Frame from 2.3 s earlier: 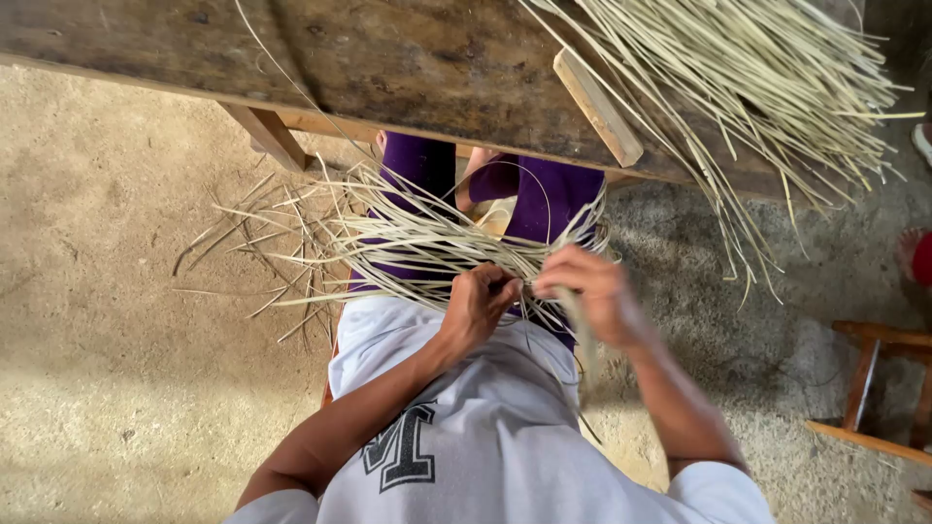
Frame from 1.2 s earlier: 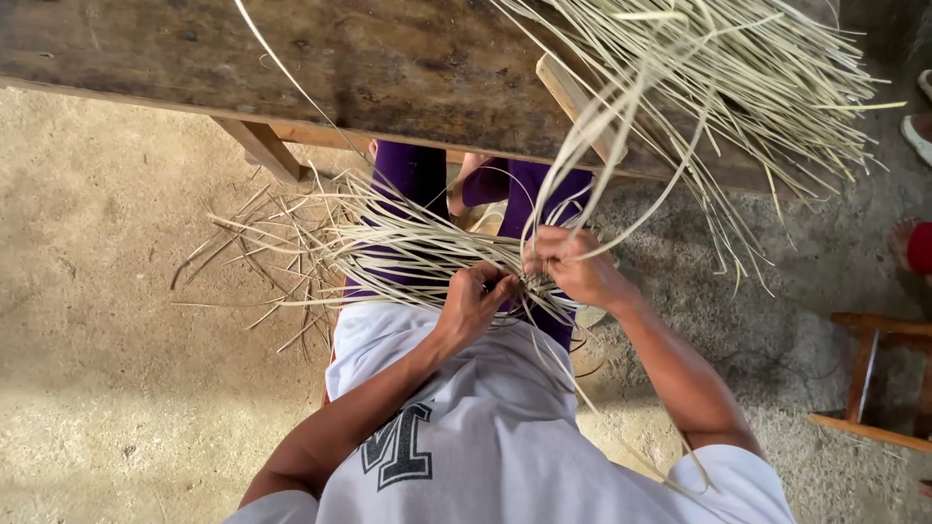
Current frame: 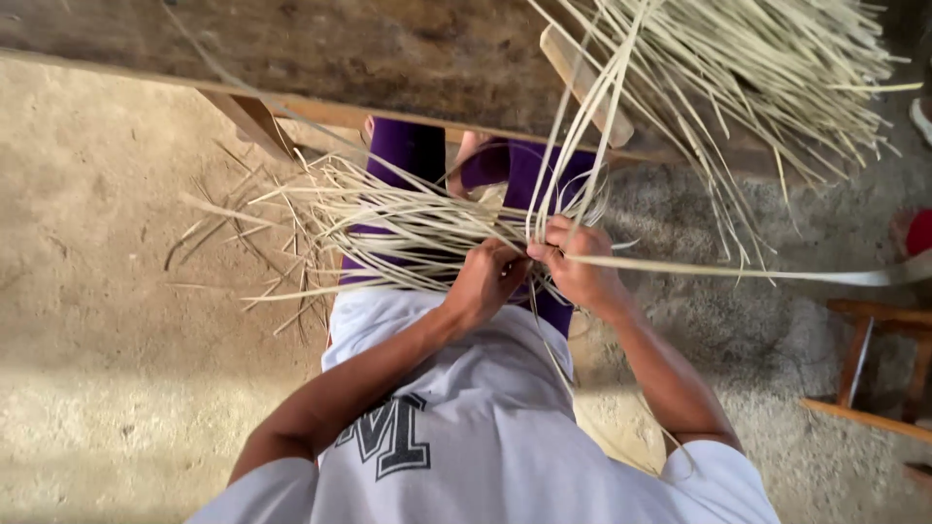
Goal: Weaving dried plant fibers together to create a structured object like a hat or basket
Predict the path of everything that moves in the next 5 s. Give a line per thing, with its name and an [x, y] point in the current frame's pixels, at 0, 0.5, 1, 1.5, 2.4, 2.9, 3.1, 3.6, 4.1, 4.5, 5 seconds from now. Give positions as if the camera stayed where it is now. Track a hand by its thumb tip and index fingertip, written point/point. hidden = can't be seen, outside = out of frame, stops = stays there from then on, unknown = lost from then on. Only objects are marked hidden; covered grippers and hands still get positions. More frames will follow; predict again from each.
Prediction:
left hand: [523, 259]/[521, 270] [518, 255]/[509, 267] [516, 256]/[512, 273] [513, 261]/[518, 265] [506, 254]/[497, 284] [502, 254]/[498, 286] [517, 257]/[515, 282] [496, 257]/[500, 277] [500, 263]/[471, 280] [508, 266]/[501, 269] [501, 253]/[499, 273]
right hand: [524, 241]/[553, 253] [521, 244]/[538, 243] [508, 265]/[519, 257] [521, 272]/[520, 272] [511, 252]/[522, 251] [521, 273]/[516, 275] [523, 262]/[514, 271] [509, 249]/[509, 246] [512, 272]/[517, 279] [512, 261]/[508, 268] [490, 249]/[507, 246]

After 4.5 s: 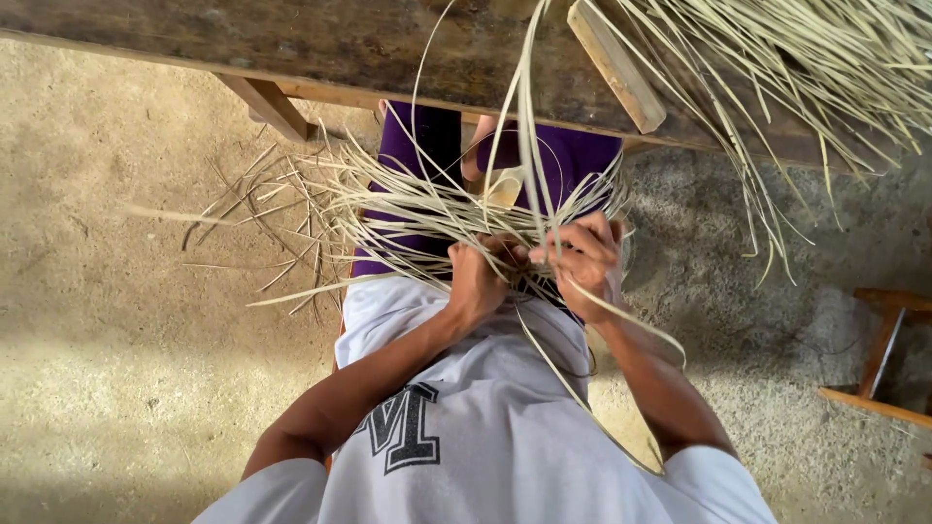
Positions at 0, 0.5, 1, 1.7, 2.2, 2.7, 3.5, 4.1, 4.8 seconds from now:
partly woven straw piece with long loose strands: [473, 229] [470, 225] [472, 227] [483, 223] [479, 224] [475, 226] [476, 225] [487, 224] [494, 230]
left hand: [528, 253]/[520, 256] [521, 241]/[519, 261] [520, 245]/[516, 251] [519, 235]/[523, 244] [523, 241]/[524, 243] [522, 243]/[525, 247] [516, 238]/[522, 245] [532, 246]/[528, 254] [529, 250]/[526, 258]
right hand: [534, 250]/[529, 257] [510, 236]/[528, 232] [517, 246]/[532, 238] [525, 265]/[524, 258] [527, 269]/[529, 260] [498, 215]/[522, 212] [502, 232]/[503, 225] [516, 226]/[534, 231] [562, 255]/[549, 258]

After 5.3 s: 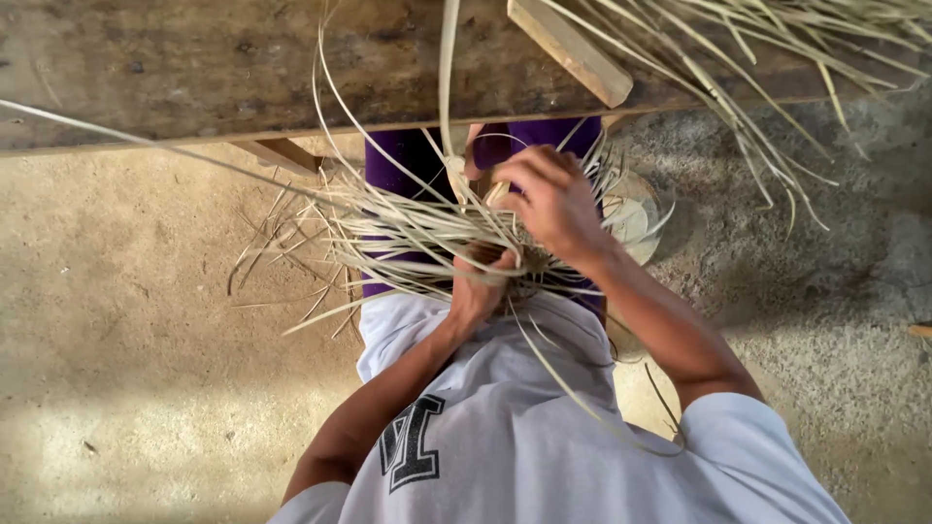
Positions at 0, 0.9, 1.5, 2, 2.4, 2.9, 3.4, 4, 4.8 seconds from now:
partly woven straw piece with long loose strands: [478, 236] [502, 220] [512, 216] [501, 221] [481, 232] [482, 238] [485, 233] [472, 251] [499, 234]
left hand: [513, 253]/[513, 250] [527, 215]/[531, 206] [538, 240]/[534, 235] [523, 231]/[521, 232] [519, 195]/[510, 208] [468, 171]/[461, 164] [378, 140]/[389, 161] [384, 181]/[376, 215] [468, 238]/[475, 237]
right hand: [487, 201]/[495, 182] [564, 245]/[564, 255] [580, 244]/[554, 230] [546, 268]/[501, 255] [544, 266]/[498, 266] [523, 289]/[535, 291] [630, 344]/[619, 340] [642, 297]/[648, 291] [569, 192]/[559, 169]

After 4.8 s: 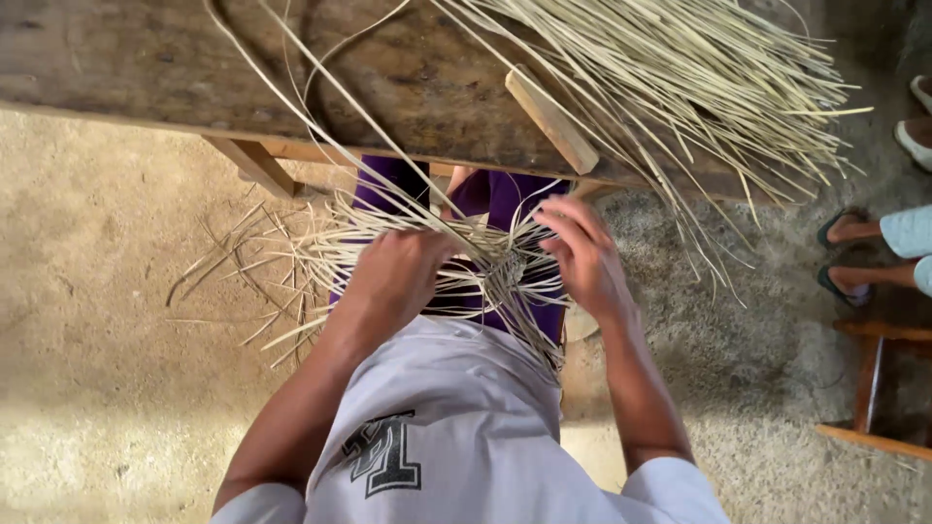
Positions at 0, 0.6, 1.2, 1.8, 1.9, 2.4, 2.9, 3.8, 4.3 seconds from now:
partly woven straw piece with long loose strands: [473, 265] [484, 311] [476, 304] [469, 353] [471, 350] [463, 309] [500, 197] [488, 237] [506, 230]
left hand: [444, 266]/[451, 266] [473, 281]/[470, 288] [281, 273]/[321, 265] [428, 403]/[460, 335] [425, 367]/[428, 328] [265, 152]/[301, 102] outside [503, 280]/[493, 281] [515, 253]/[507, 266]
right hand: [539, 239]/[533, 218] [549, 358]/[542, 356] [654, 476]/[643, 450] [518, 429]/[535, 345] [518, 423]/[549, 344] [530, 389]/[536, 362] [561, 375]/[567, 393] [582, 386]/[594, 342] [516, 351]/[558, 323]

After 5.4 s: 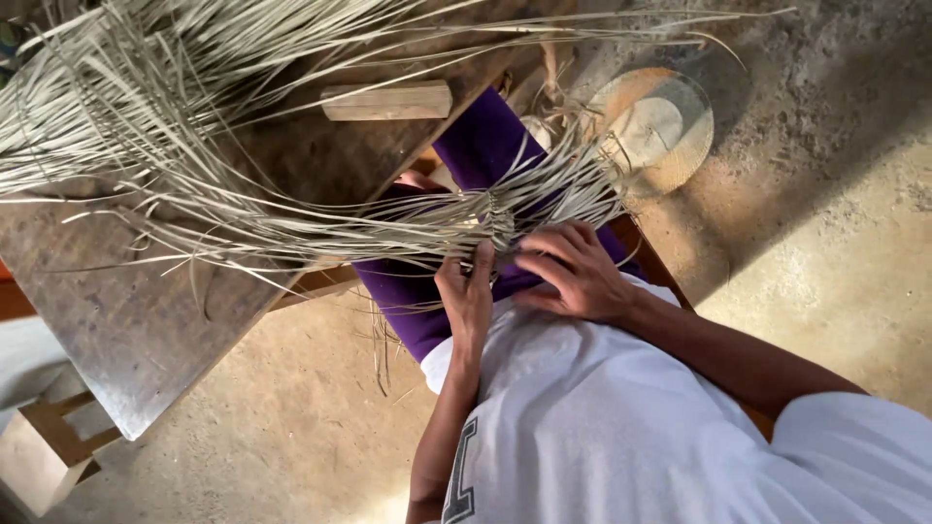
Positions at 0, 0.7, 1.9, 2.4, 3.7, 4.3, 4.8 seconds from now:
partly woven straw piece with long loose strands: [451, 221] [445, 220] [410, 235] [410, 232] [422, 230] [429, 233] [438, 237]
left hand: [484, 229]/[490, 232] [477, 220]/[466, 271] [463, 236]/[459, 234] [462, 232]/[460, 260] [415, 217]/[414, 232] [25, 287]/[49, 283] [470, 266]/[444, 256]
right hand: [511, 303]/[517, 264] [492, 262]/[502, 247] [473, 215]/[465, 221] [475, 208]/[484, 215] [500, 246]/[520, 261] [514, 245]/[520, 262] [506, 244]/[524, 263]

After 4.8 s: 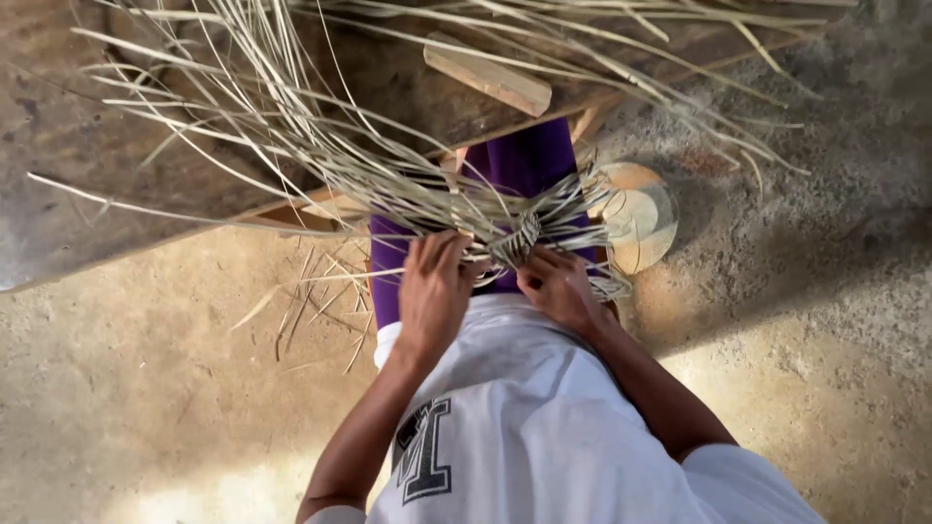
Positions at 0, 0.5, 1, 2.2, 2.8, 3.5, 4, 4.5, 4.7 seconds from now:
partly woven straw piece with long loose strands: [469, 226] [475, 216] [473, 216] [468, 223] [464, 220] [467, 228] [461, 221] [452, 216] [443, 218]
left hand: [491, 265]/[470, 245] [509, 244]/[503, 251] [513, 246]/[501, 252] [497, 249]/[492, 255] [486, 260]/[486, 265] [494, 257]/[498, 259] [493, 254]/[492, 257] [498, 250]/[495, 253] [500, 254]/[498, 248]
right hand: [525, 259]/[536, 283] [519, 278]/[530, 273] [530, 231]/[512, 235] [508, 239]/[513, 240] [475, 259]/[483, 248] [504, 272]/[502, 280] [515, 266]/[507, 261] [516, 263]/[513, 257] [494, 241]/[494, 247]

